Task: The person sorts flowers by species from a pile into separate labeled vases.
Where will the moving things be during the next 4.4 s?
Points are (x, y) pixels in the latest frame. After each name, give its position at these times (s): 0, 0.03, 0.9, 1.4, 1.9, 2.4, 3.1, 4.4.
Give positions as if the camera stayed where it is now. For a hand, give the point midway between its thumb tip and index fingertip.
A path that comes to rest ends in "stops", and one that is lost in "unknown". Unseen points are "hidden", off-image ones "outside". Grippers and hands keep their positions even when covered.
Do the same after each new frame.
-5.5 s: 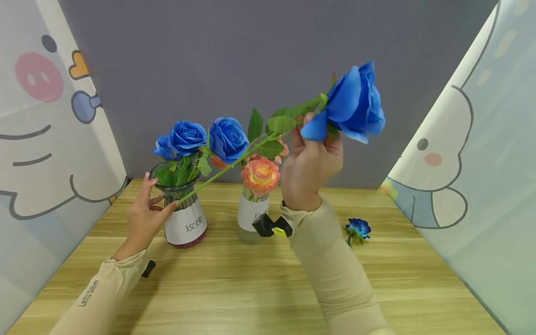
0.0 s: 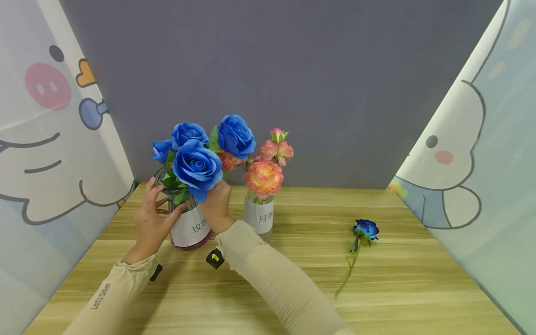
small dark blue rose: (361, 238) (361, 238) (361, 238) (361, 238) (361, 238) (361, 238) (362, 237) (379, 214)

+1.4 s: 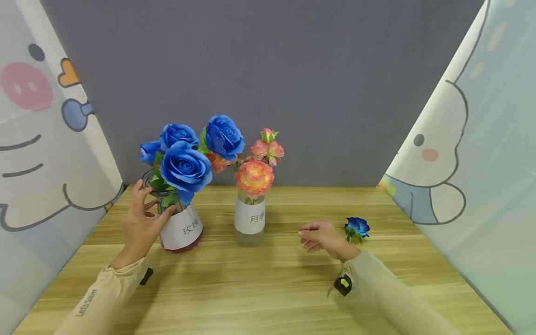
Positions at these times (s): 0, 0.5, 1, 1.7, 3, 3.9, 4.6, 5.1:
small dark blue rose: (354, 233) (354, 233) (354, 233) (352, 235) (368, 212) (354, 199) (327, 197) (321, 195)
right hand: (300, 237) (358, 249) unknown

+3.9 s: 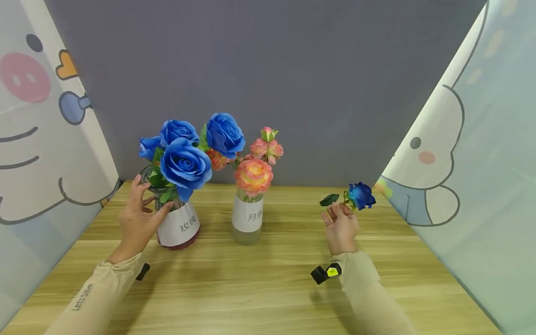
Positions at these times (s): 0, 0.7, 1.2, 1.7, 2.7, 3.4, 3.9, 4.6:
small dark blue rose: (353, 199) (326, 197) (320, 195) (308, 195) (281, 192) (265, 193) (251, 196) (261, 168)
right hand: (342, 207) (311, 204) (306, 203) (293, 203) (266, 202) (245, 207) (231, 206) (237, 172)

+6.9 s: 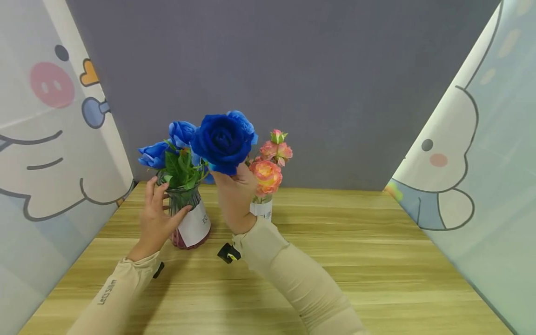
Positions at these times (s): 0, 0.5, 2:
small dark blue rose: (221, 146) (201, 148) (180, 178)
right hand: (210, 163) (197, 166) (188, 190)

